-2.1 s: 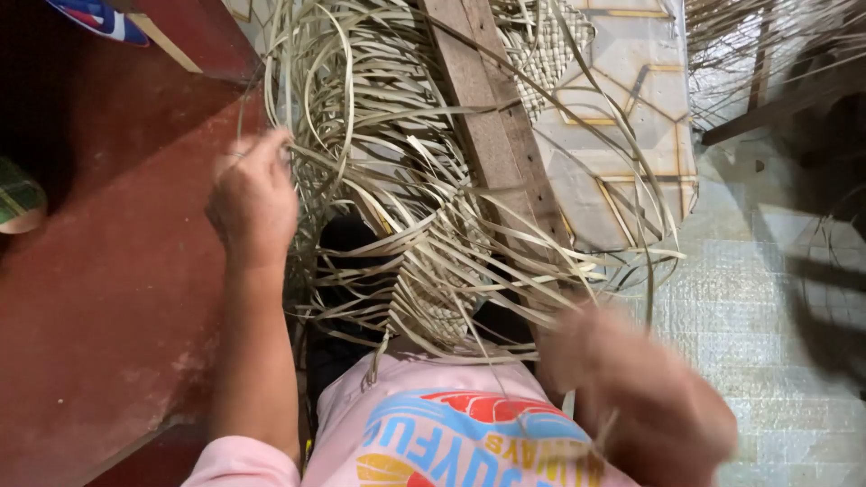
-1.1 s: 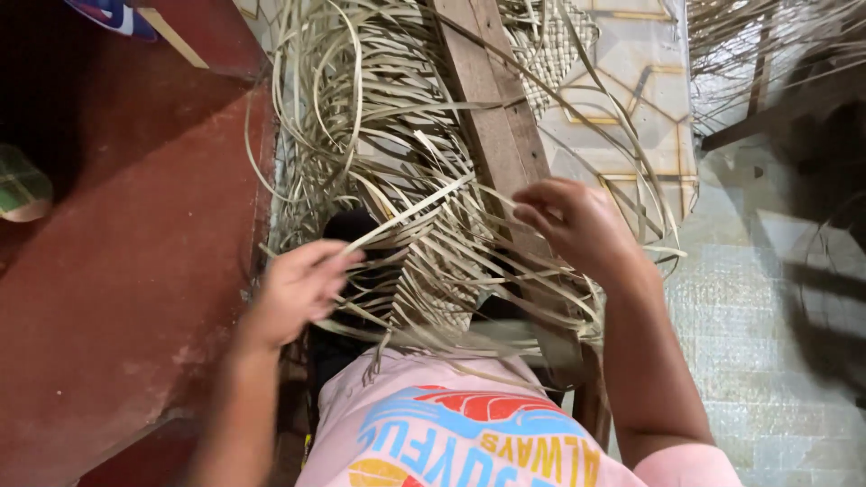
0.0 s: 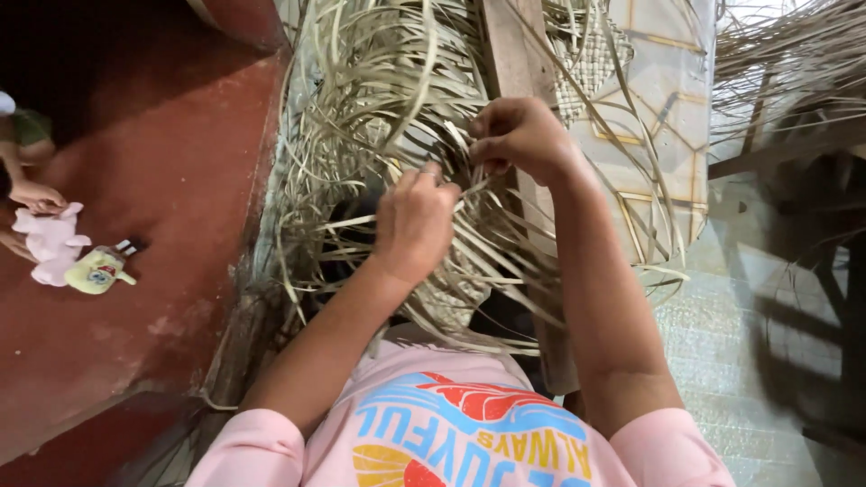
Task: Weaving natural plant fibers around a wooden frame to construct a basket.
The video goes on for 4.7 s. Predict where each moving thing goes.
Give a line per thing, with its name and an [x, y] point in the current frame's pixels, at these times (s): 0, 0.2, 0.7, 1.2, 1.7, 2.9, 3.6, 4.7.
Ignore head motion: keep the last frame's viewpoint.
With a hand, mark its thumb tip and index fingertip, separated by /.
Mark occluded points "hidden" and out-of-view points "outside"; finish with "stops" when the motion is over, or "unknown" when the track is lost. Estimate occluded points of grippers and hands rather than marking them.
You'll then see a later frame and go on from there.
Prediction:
partly woven palm-leaf basket with loose strands: [449, 189] [448, 185] [462, 184] stops
left hand: [446, 201]/[451, 206] [449, 195]/[446, 205] [475, 195]/[462, 204] [456, 199]/[462, 199] [438, 202]/[442, 204] [470, 195]/[460, 196] [451, 195]/[462, 196] [444, 189]/[455, 187]
right hand: [475, 155]/[477, 138] [475, 151]/[487, 130] [500, 142]/[504, 110] [498, 165]/[480, 134] [488, 185]/[461, 151] [485, 160]/[484, 154] [464, 185]/[460, 177] [470, 166]/[474, 153]

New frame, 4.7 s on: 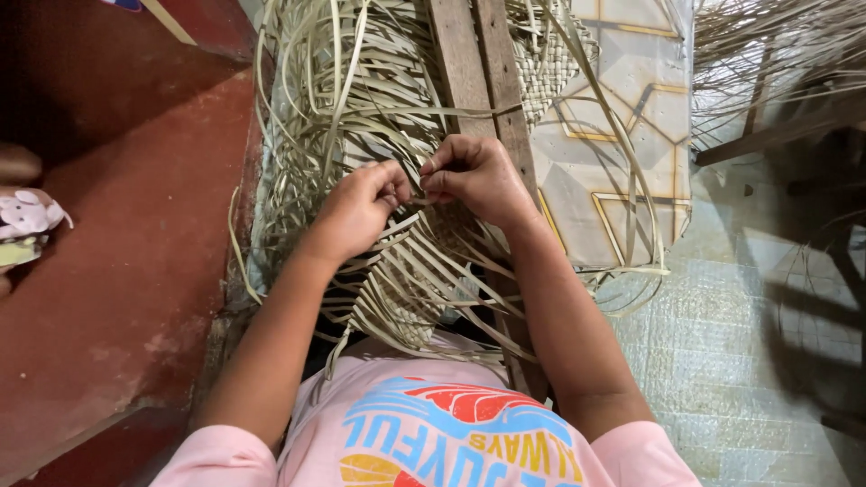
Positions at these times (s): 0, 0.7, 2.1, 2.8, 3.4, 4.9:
left hand: [398, 207]/[409, 204] [417, 218]/[425, 227] [430, 211]/[431, 196] [427, 194]/[430, 205] [434, 196]/[430, 202] [442, 201]/[429, 213]
right hand: [420, 182]/[424, 168] [450, 220]/[452, 210] [500, 167]/[521, 136] [459, 208]/[466, 194] [476, 189]/[491, 165] [473, 161]/[468, 170]

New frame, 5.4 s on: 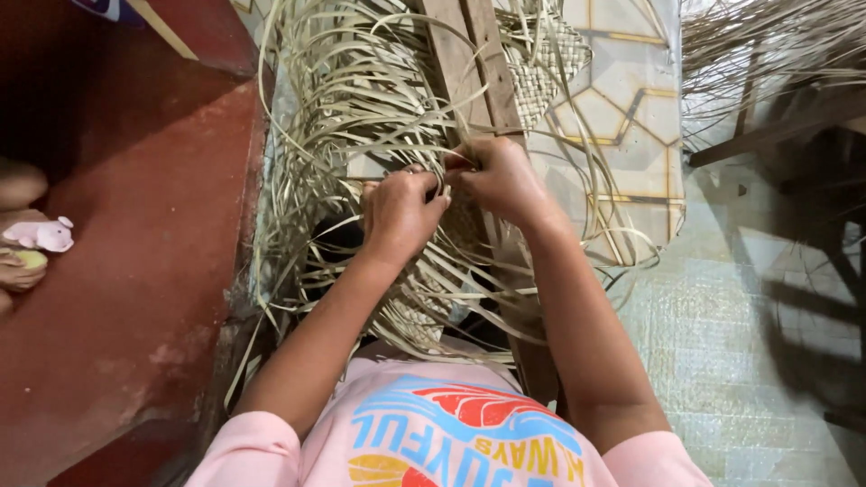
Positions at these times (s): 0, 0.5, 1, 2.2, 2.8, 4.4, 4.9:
left hand: [445, 202]/[435, 202] [451, 195]/[435, 214] [452, 199]/[445, 207] [440, 194]/[441, 198] [444, 202]/[438, 208] [399, 163]/[399, 192] [455, 185]/[447, 198]
right hand: [448, 185]/[442, 174] [469, 211]/[463, 193] [470, 224]/[488, 223] [478, 205]/[474, 203] [471, 154]/[468, 116] [543, 173]/[532, 174] [498, 251]/[500, 222]

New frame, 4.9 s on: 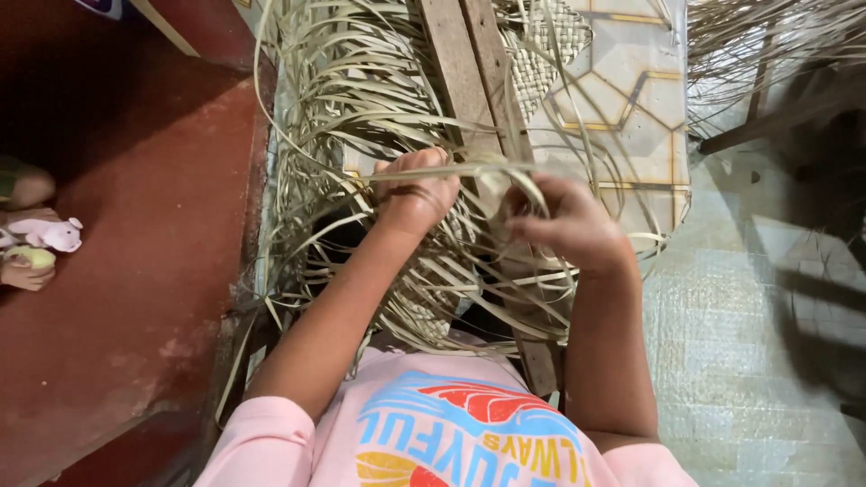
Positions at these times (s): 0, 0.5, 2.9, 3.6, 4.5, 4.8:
partly woven palm-leaf basket with loose strands: [428, 203] [427, 206] [451, 195] [431, 190] [445, 191] [445, 191]
left hand: [454, 173]/[447, 187] [454, 176]/[450, 182] outside [459, 175]/[475, 173] [498, 175]/[492, 182] [498, 178]/[488, 189]
right hand: [495, 238]/[497, 209] [496, 188]/[492, 167] outside [581, 193]/[612, 154] [514, 177]/[518, 180] [578, 141]/[584, 145]

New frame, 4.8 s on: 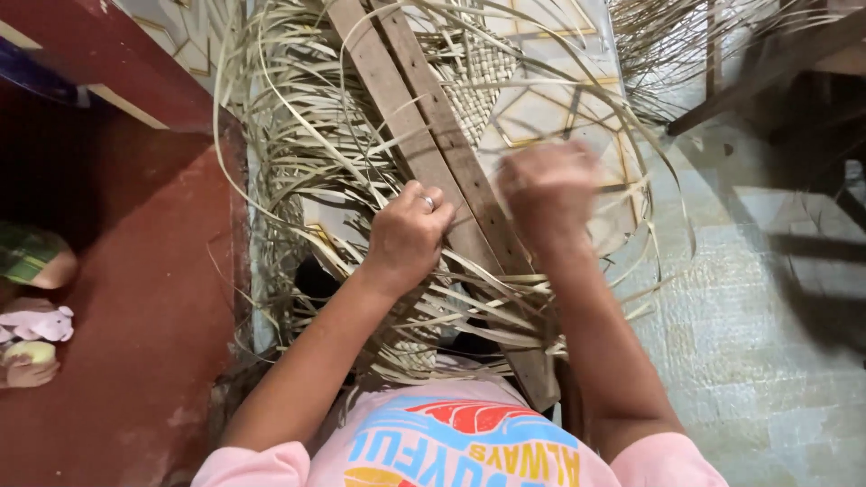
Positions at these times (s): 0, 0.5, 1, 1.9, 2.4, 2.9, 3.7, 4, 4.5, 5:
long dried palm-leaf strip: hidden [594, 210] [644, 259] [474, 297] [587, 340] [685, 241] [536, 286] hidden hidden hidden
left hand: [445, 215]/[438, 227] [570, 202]/[582, 181] [488, 309]/[486, 293] [370, 460]/[382, 453] [529, 374]/[515, 362] [450, 228]/[455, 226] [381, 234]/[413, 198] [398, 258]/[421, 230] [364, 281]/[384, 262] [375, 258]/[368, 254]
right hand: [515, 167]/[520, 170] [613, 201]/[599, 202] [809, 205]/[781, 184] [749, 236]/[742, 212] [562, 385]/[541, 358] [813, 379]/[854, 360] [617, 319]/[617, 321] [541, 297]/[549, 267] [414, 215]/[410, 215] [385, 244]/[374, 215]

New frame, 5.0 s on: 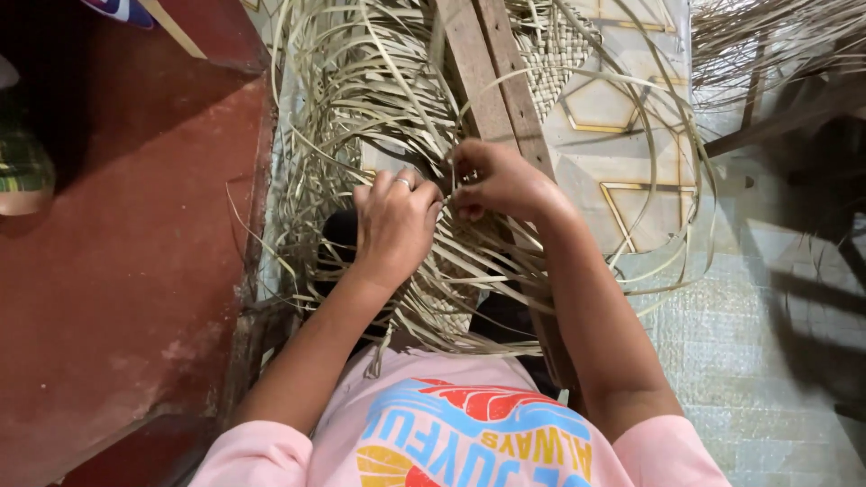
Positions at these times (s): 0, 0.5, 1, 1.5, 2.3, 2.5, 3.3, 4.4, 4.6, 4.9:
left hand: [439, 208]/[434, 203] [427, 221]/[420, 219] [408, 230]/[397, 227] [396, 242]/[387, 244] [448, 220]/[435, 217] [452, 213]/[444, 213] [467, 204]/[480, 201] [429, 239]/[455, 228] [378, 227]/[379, 218] [180, 283]/[174, 292]
right hand: [457, 194]/[448, 164] [461, 192]/[457, 187] [443, 194]/[447, 186] [498, 198]/[498, 190] [499, 187]/[498, 181] [489, 172]/[488, 169] [469, 166]/[476, 163] unknown

